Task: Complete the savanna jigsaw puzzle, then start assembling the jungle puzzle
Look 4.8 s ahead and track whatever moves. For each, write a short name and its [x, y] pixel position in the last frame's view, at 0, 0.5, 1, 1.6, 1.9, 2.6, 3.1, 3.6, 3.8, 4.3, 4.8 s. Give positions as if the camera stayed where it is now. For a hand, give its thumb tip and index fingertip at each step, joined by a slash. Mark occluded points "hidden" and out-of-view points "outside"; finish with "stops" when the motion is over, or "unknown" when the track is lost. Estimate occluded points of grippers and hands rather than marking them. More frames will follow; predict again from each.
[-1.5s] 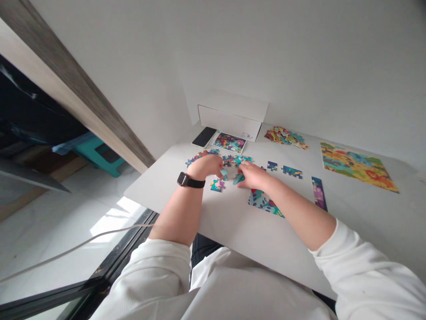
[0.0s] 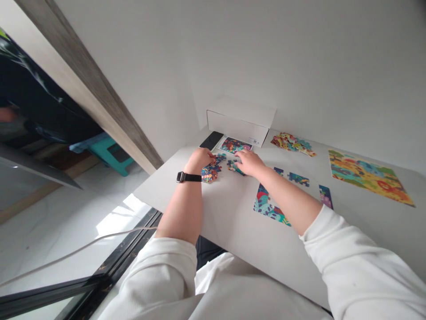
dark blue corner puzzle piece: hidden hidden [217, 163] [220, 161] [235, 159] [345, 188] [323, 186] [300, 189] [297, 193] [299, 197] [275, 155]
left hand: [214, 161]/[213, 159] [210, 164]/[215, 159] [206, 147]/[210, 148] [210, 141]/[211, 139] [216, 144]/[216, 140] [244, 151]/[246, 142] [306, 193]/[301, 184] [298, 188]/[295, 187] [296, 189]/[296, 189] [299, 204]/[306, 197] [273, 159]/[274, 156]
right hand: [236, 163]/[234, 156] [225, 163]/[220, 158] [223, 166]/[219, 167] [219, 165]/[219, 160] [237, 158]/[238, 160] [351, 194]/[352, 185] [327, 193]/[326, 190] [310, 195]/[309, 190] [307, 196]/[305, 191] [303, 198]/[303, 196] [309, 177]/[308, 173]

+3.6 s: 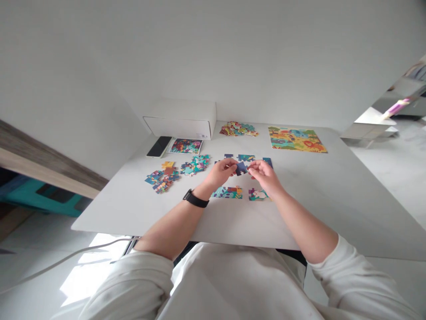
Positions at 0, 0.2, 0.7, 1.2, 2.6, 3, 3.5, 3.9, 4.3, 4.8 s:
dark blue corner puzzle piece: [242, 167] [241, 171] [244, 174] [218, 145] [220, 160] stops
left hand: [239, 166]/[238, 167] [239, 168]/[240, 168] [244, 180]/[247, 172] [217, 148]/[218, 145] [215, 160]/[222, 159] [216, 160]/[221, 159] [216, 160]/[221, 159] [216, 160]/[221, 159] [217, 158]/[222, 157] [223, 161]/[227, 161]
right hand: [248, 169]/[250, 166] [246, 171]/[247, 167] [246, 174]/[248, 172] [249, 155]/[248, 151] [233, 159]/[230, 156] [232, 160]/[229, 158] [230, 161]/[226, 160] [231, 162]/[227, 160] [245, 145]/[241, 139] [254, 155]/[250, 150]

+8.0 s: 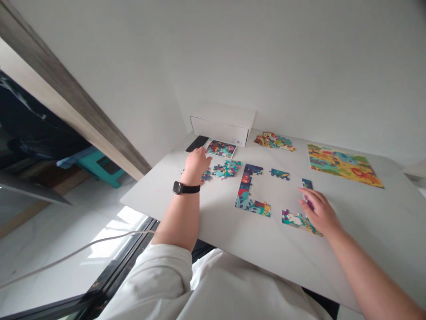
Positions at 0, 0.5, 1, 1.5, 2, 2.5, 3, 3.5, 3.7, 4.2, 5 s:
blue puzzle piece with yellow moon: hidden hidden [211, 160] [252, 169] [284, 184] [280, 187] [279, 186] [287, 186] [287, 185] [299, 173] [274, 164]
left hand: [210, 158]/[208, 153] [210, 167]/[206, 161] [212, 157]/[209, 157] [252, 163]/[249, 165] [274, 184]/[274, 176] [274, 186]/[268, 188] [272, 189]/[267, 194] [269, 187]/[262, 190] [260, 181]/[262, 184] [262, 172]/[264, 167] [267, 168]/[273, 158]
right hand: [301, 201]/[297, 189] [301, 200]/[298, 188] [303, 199]/[299, 188] [300, 189]/[296, 185] [285, 188]/[285, 195] [277, 193]/[281, 198] [282, 191]/[281, 193] [293, 185]/[291, 188] [293, 185]/[292, 187] [302, 170]/[304, 172] [281, 163]/[284, 154]

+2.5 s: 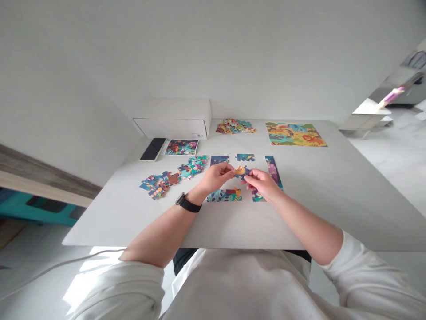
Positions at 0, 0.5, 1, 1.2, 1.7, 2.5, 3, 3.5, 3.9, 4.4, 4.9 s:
blue puzzle piece with yellow moon: [242, 172] [242, 171] [248, 169] [249, 167] [256, 153] [235, 150] [235, 154] [231, 159] stops
left hand: [237, 172]/[234, 175] [236, 175]/[234, 181] [235, 174]/[230, 179] [226, 170]/[229, 173] [226, 161]/[227, 156] [231, 156]/[233, 145] [229, 161]/[232, 148] [223, 164]/[227, 159] stops
right hand: [241, 177]/[247, 181] [245, 174]/[247, 176] [253, 166]/[255, 169] [253, 166]/[256, 167] [258, 150]/[262, 150] [242, 148]/[243, 138] [241, 158]/[235, 154] [238, 162]/[233, 159] [237, 162]/[231, 159] [244, 161]/[238, 155] [245, 160]/[240, 154]

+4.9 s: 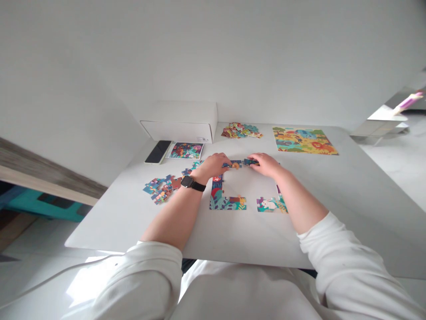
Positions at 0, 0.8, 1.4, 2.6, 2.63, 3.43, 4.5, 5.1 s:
blue and teal edge puzzle piece: hidden hidden hidden hidden hidden hidden [146, 184] [164, 151]
left hand: [226, 168]/[232, 165] [228, 169]/[233, 166] [215, 160]/[219, 153] [214, 176]/[218, 162] [214, 176]/[218, 162] [216, 156]/[220, 155] [153, 192]/[150, 186] [171, 150]/[172, 149]
right hand: [250, 166]/[246, 159] [251, 168]/[245, 167] [257, 162]/[251, 158] [275, 168]/[271, 163] [275, 168]/[271, 163] [273, 159]/[271, 157] [264, 159]/[261, 156] [263, 152]/[260, 153]

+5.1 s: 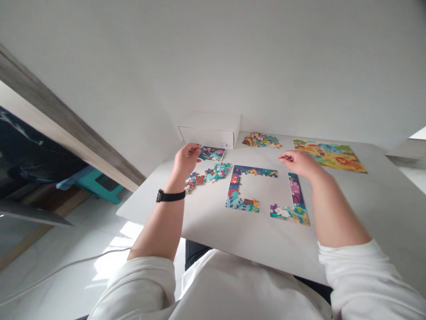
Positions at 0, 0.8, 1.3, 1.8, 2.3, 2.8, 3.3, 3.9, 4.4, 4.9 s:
blue and teal edge puzzle piece: [195, 151] [268, 158] [271, 155] [275, 160] [285, 167] [280, 172] [280, 173] [284, 175] stops
left hand: [200, 150]/[201, 150] [266, 153]/[267, 148] [268, 153]/[263, 154] [270, 161]/[269, 158] [270, 176]/[275, 172] [271, 182]/[275, 174] stops
right hand: [280, 161]/[277, 161] [266, 159]/[271, 157] [272, 156]/[275, 153] [276, 160]/[279, 157] [284, 167]/[286, 165] [281, 173]/[282, 171] [281, 173]/[282, 173] [290, 177]/[291, 173] stops

